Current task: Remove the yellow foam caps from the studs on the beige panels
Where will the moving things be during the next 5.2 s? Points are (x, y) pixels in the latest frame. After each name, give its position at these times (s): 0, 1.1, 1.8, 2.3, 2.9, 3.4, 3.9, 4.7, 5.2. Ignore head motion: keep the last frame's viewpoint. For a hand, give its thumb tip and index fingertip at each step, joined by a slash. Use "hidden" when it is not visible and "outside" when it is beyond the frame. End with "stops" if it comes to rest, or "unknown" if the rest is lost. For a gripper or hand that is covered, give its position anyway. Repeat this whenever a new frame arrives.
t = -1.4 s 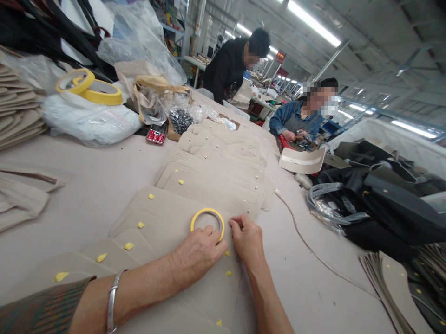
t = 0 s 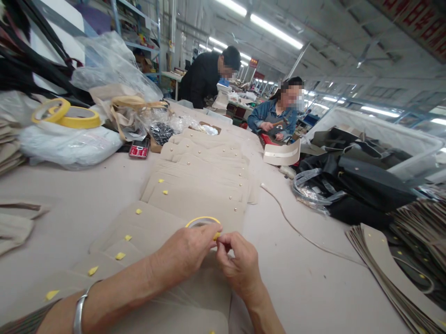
yellow tape roll: (203, 229) (201, 219) (201, 221) (207, 228) (208, 222) (206, 218) (204, 217) (207, 220) (207, 226)
small yellow tape piece: hidden hidden hidden hidden hidden hidden (232, 223) (222, 243) (222, 243)
left hand: (214, 243)/(220, 242) (209, 235)/(210, 238) (211, 234)/(212, 240) (217, 242)/(227, 226) (220, 236)/(221, 242) (214, 235)/(215, 238) (212, 233)/(214, 236) (218, 233)/(231, 222) (219, 231)/(218, 237)
right hand: (225, 243)/(218, 248) (234, 231)/(232, 238) (233, 230)/(231, 236) (229, 242)/(223, 234) (231, 231)/(228, 237) (232, 222)/(231, 228) (234, 226)/(232, 230) (230, 231)/(224, 226) (229, 237)/(221, 237)

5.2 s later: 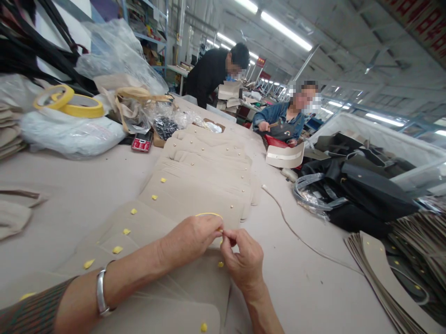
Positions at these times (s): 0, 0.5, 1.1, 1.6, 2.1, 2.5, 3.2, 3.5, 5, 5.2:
yellow tape roll: (207, 225) (204, 212) (201, 217) (201, 218) (201, 221) stops
left hand: (219, 231)/(218, 236) (214, 229)/(213, 232) (207, 233)/(211, 236) (209, 232)/(211, 237) (208, 235)/(213, 237) (216, 237)/(229, 224) (219, 234)/(219, 239) (219, 229)/(218, 236) (213, 237)/(214, 241) (214, 238)/(215, 240)
right hand: (229, 238)/(221, 237) (232, 225)/(231, 228) (224, 233)/(222, 240) (228, 237)/(225, 241) (223, 234)/(220, 240) (233, 236)/(228, 231) (231, 237)/(223, 237) (230, 234)/(225, 232) (229, 222)/(232, 223) (230, 222)/(233, 221)

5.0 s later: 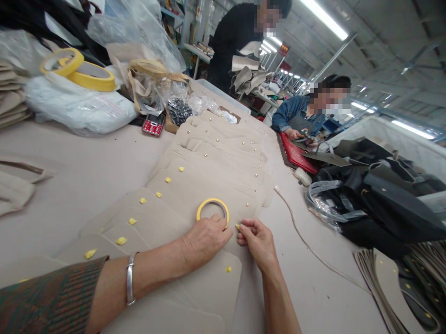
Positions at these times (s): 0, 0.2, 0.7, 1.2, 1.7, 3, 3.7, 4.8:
yellow tape roll: (213, 215) (212, 216) (213, 216) (211, 216) (213, 212) (224, 214) (213, 208) (221, 213)
small yellow tape piece: (238, 226) (237, 227) (237, 234) (237, 241) (237, 241) (237, 241) (237, 241) hidden
left hand: (220, 237)/(221, 240) (221, 237)/(222, 240) (222, 236)/(223, 240) (220, 235)/(222, 238) (223, 229)/(225, 232) (235, 230)/(232, 235) (221, 227)/(221, 229) (232, 231)/(246, 221)
right hand: (239, 223)/(241, 224) (240, 223)/(242, 222) (236, 224)/(235, 225) (246, 230)/(243, 231) (234, 234)/(230, 239) (248, 229)/(246, 233) (239, 229)/(237, 233) (248, 232)/(242, 224)

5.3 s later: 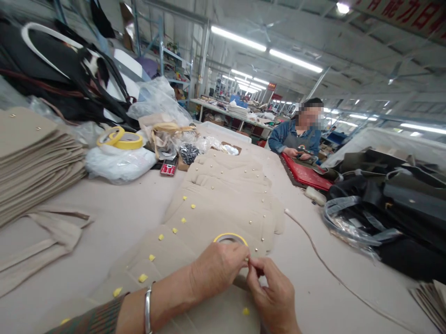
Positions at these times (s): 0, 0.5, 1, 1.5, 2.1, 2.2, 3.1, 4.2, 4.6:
yellow tape roll: (231, 246) (229, 236) (227, 237) (226, 238) (226, 238) (229, 238) (224, 224) (214, 229) (214, 230)
small yellow tape piece: hidden (260, 254) hidden hidden (246, 267) (246, 267) (246, 267) hidden hidden
left hand: (244, 263)/(244, 265) (240, 257)/(239, 259) (236, 261)/(236, 263) (233, 257)/(235, 262) (241, 256)/(249, 247) (244, 258)/(255, 241) (235, 240)/(235, 244) (223, 246)/(225, 248) (224, 246)/(225, 249)
right hand: (254, 268)/(248, 268) (263, 251)/(260, 256) (256, 246)/(254, 252) (257, 248)/(254, 254) (256, 261)/(251, 254) (253, 260)/(247, 250) (253, 241)/(252, 246) (245, 248)/(246, 249) (243, 247)/(240, 252)

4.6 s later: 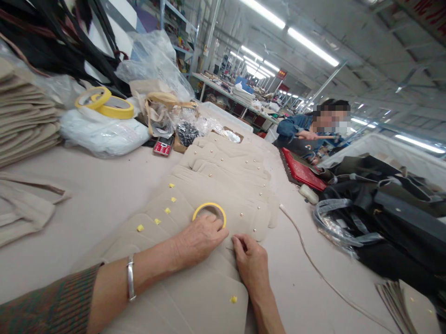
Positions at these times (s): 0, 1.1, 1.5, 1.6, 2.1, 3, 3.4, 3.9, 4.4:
yellow tape roll: (209, 219) (219, 227) (220, 226) (219, 225) (213, 218) (212, 218) (209, 198) (202, 203) (216, 220)
small yellow tape piece: hidden (233, 242) (236, 237) (237, 236) (240, 231) (240, 231) (238, 234) (235, 240) (231, 246)
left hand: (218, 237)/(219, 239) (227, 248)/(238, 239) (228, 245)/(228, 249) (229, 241)/(230, 246) (220, 237)/(220, 241) (220, 237)/(222, 241) (218, 216)/(220, 217) (211, 217)/(213, 219) (228, 238)/(242, 224)
right hand: (237, 239)/(233, 244) (239, 250)/(232, 246) (242, 250)/(235, 251) (242, 246)/(236, 247) (243, 230)/(240, 234) (243, 233)/(239, 237) (239, 232)/(235, 234) (231, 238)/(237, 220) (246, 244)/(241, 236)

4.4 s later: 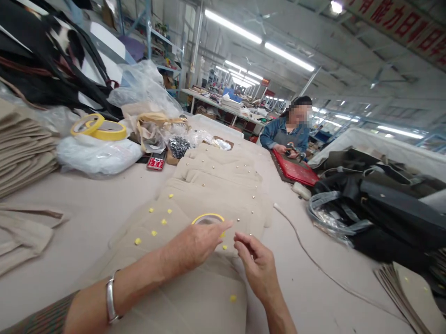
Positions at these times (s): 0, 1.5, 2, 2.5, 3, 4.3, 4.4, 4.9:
yellow tape roll: (208, 225) (207, 224) (207, 226) (206, 224) (214, 227) (214, 216) (213, 215) (211, 219)
left hand: (221, 240)/(233, 225) (217, 240)/(219, 243) (220, 240)/(220, 243) (220, 239)/(221, 243) (225, 240)/(235, 227) (227, 229)/(226, 237) (226, 229)/(226, 237) (220, 233)/(222, 236)
right hand: (240, 244)/(235, 237) (236, 242)/(235, 249) (238, 241)/(240, 240) (235, 239)/(233, 244) (240, 243)/(235, 236) (234, 228)/(232, 234) (234, 225)/(233, 231) (238, 224)/(238, 232)

